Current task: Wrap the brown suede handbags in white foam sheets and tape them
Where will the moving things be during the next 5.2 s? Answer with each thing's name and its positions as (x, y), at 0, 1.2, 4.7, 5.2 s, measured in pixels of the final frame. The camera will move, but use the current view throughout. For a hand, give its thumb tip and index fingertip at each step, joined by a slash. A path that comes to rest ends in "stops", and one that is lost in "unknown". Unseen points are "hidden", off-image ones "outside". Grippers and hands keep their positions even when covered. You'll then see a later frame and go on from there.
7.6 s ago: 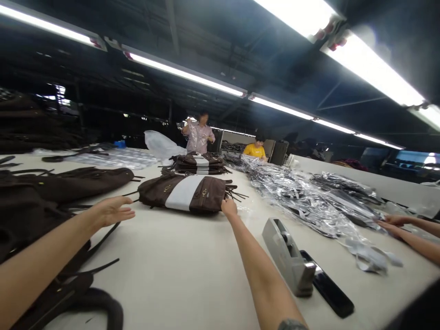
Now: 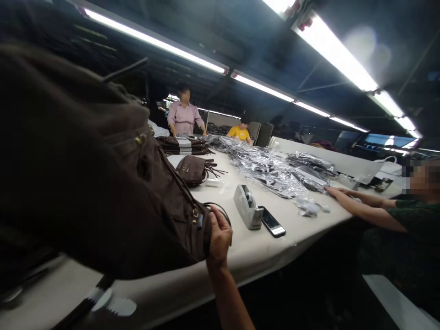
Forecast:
brown suede handbag: (103, 174) (185, 241) (178, 227) (182, 224)
right hand: (209, 215)/(207, 209) outside/(149, 300) (219, 219)/(219, 219) unknown

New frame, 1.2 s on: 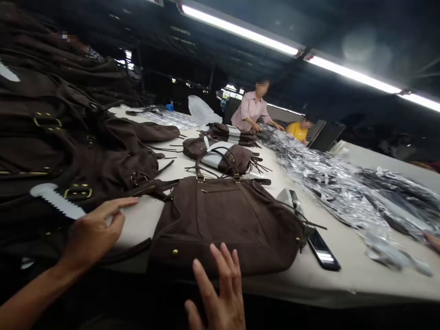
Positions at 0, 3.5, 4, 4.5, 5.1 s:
brown suede handbag: (227, 225) (220, 209) (225, 207) (229, 218) (248, 231)
left hand: (128, 212)/(139, 201) (244, 253)/(254, 219) (237, 267)/(256, 234) (258, 218)/(270, 213) (265, 215)/(253, 222)
right hand: (200, 294)/(193, 263) (259, 216)/(259, 215) unknown

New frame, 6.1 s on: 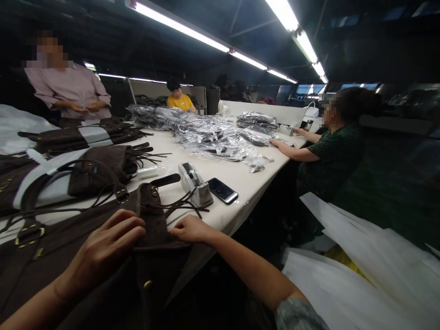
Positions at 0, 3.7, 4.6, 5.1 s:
brown suede handbag: (89, 261) (19, 289) (29, 300) outside
left hand: (132, 237)/(145, 237) outside unknown
right hand: (166, 233)/(178, 239) (131, 250)/(132, 249) (164, 264)/(138, 249) (151, 267)/(107, 279)

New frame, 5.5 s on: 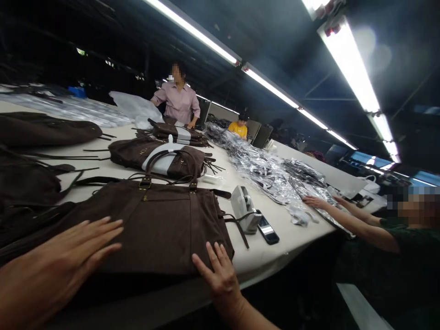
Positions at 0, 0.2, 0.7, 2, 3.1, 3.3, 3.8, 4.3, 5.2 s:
brown suede handbag: (148, 229) (137, 237) (150, 234) (150, 225) (157, 228) (156, 229) (155, 231) (139, 237) (136, 247)
right hand: (209, 268)/(193, 257) (210, 269)/(194, 259) (205, 284)/(197, 262) unknown

